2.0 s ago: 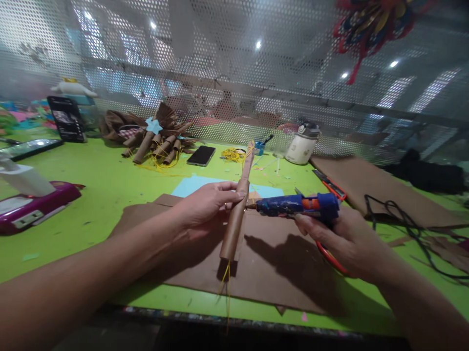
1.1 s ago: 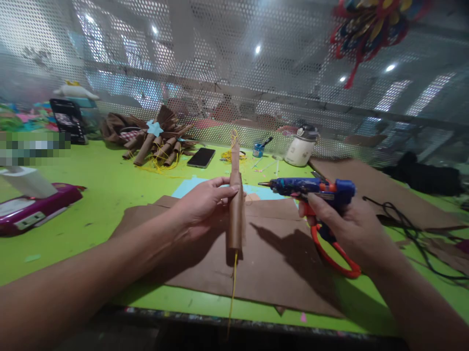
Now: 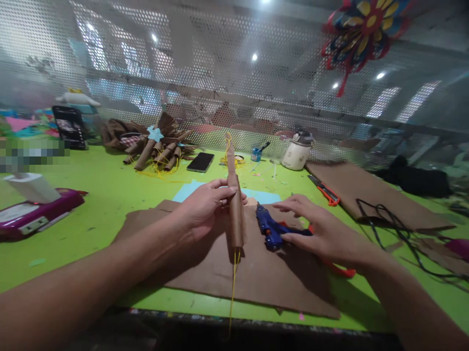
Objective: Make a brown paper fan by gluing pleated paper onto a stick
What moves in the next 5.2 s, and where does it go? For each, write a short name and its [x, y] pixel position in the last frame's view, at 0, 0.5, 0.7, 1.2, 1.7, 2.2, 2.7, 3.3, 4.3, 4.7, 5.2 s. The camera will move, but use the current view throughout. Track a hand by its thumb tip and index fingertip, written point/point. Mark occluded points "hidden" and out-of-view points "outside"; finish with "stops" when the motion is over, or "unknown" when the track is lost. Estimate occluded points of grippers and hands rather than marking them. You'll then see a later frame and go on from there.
folded brown paper fan with tube handle and yellow string: [234, 195] [229, 187] [228, 188] [232, 186] [238, 180] [239, 179] [238, 176] [239, 174] [248, 173] [247, 178] [249, 177]
blue hot glue gun: [274, 230] [304, 235] stops
left hand: [240, 192]/[238, 186] [233, 185]/[232, 178] [234, 186]/[232, 179] [233, 182]/[239, 183] [239, 178]/[248, 180] [240, 177]/[249, 177] [241, 177]/[247, 186] [240, 178]/[247, 186] [249, 189]/[256, 189] [250, 192]/[258, 196] [251, 195]/[259, 197]
right hand: [281, 235]/[270, 212] [231, 230]/[237, 230] [229, 225]/[231, 225] [238, 222]/[233, 226] [245, 221]/[234, 223] [245, 225]/[235, 226] [243, 227]/[231, 226] [243, 231]/[231, 231] [248, 217]/[240, 220] [245, 214]/[242, 222] [246, 215]/[242, 223]

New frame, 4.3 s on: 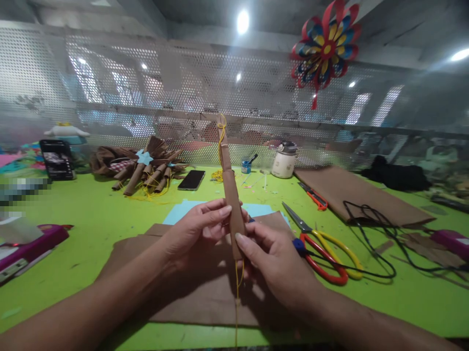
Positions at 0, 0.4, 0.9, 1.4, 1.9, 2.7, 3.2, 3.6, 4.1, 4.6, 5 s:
folded brown paper fan with tube handle and yellow string: [232, 193] [232, 197] [234, 196] [234, 196] [232, 199] [219, 188] [214, 189] [216, 193] [224, 204] [226, 206] [227, 207]
blue hot glue gun: [298, 246] [298, 246] [298, 246] [298, 246] [298, 246] [298, 246] [289, 215] [288, 199] [275, 218] stops
left hand: [233, 209]/[241, 208] [237, 211]/[245, 213] [237, 213]/[245, 215] [238, 212]/[240, 215] [236, 210]/[233, 218] [219, 198]/[219, 196] [216, 198]/[214, 198] [218, 201]/[216, 203] [226, 212]/[227, 212] [229, 214]/[230, 214] [229, 214]/[230, 214]
right hand: [234, 237]/[228, 240] [233, 234]/[231, 241] [233, 234]/[231, 243] [232, 236]/[231, 247] [233, 235]/[233, 248] [288, 240]/[280, 229] [295, 226]/[285, 217] [292, 207]/[280, 215] [279, 228]/[278, 244] stops

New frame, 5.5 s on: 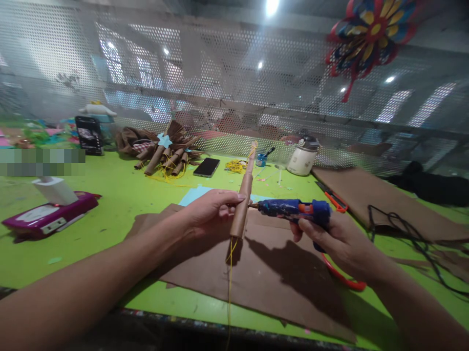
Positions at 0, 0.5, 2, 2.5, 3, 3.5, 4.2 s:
blue hot glue gun: [298, 212] [300, 210] [300, 218] stops
right hand: [297, 222]/[300, 238] [298, 220]/[300, 237] [297, 229]/[309, 250] stops

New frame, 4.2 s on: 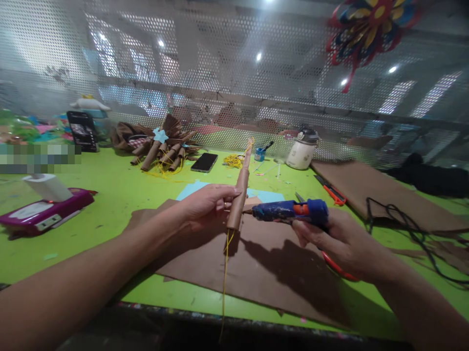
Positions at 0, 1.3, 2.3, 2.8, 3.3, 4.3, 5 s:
right hand: [293, 225]/[306, 244] [294, 228]/[307, 246] [293, 232]/[307, 249] [294, 228]/[308, 246] [299, 227]/[311, 246] [294, 232]/[306, 250] [296, 235]/[311, 253]

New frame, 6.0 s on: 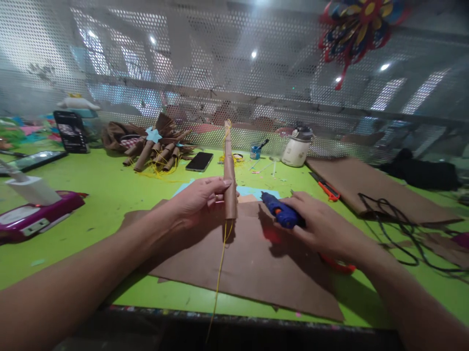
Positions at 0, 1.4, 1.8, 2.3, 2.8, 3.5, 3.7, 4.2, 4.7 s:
blue hot glue gun: [281, 212] [302, 228] stops
left hand: [233, 184]/[232, 186] [238, 182]/[240, 185] [238, 183]/[237, 184] [239, 184]/[240, 184] [239, 186]/[239, 187] [240, 186]/[242, 187] [240, 186]/[243, 187] [246, 193]/[249, 185] [246, 194]/[250, 187]
right hand: [284, 221]/[281, 215] [241, 213]/[247, 210] [238, 214]/[246, 206] [239, 216]/[243, 216] [238, 220]/[242, 216] [239, 219]/[245, 210] [240, 219]/[245, 209] [237, 216]/[238, 195] [236, 217]/[242, 205]

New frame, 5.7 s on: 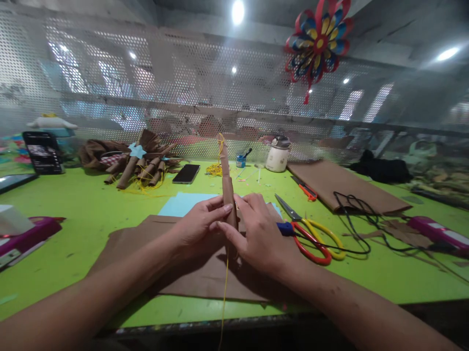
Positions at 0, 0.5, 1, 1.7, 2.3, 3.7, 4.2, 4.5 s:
folded brown paper fan with tube handle and yellow string: [227, 188] [221, 184] [213, 184] [207, 181] [205, 181] [208, 184] [203, 182] [212, 187]
left hand: [236, 210]/[242, 198] [230, 203]/[235, 195] [222, 199]/[225, 191] [218, 193]/[218, 188] [216, 191]/[215, 186] [221, 194]/[217, 192] [216, 192]/[212, 192] [217, 195]/[218, 197]
right hand: [223, 224]/[227, 209] [223, 230]/[225, 208] [219, 241]/[222, 216] [221, 237]/[217, 220] [222, 228]/[225, 213] [225, 223]/[226, 220] [228, 222]/[227, 215] [241, 206]/[245, 222]

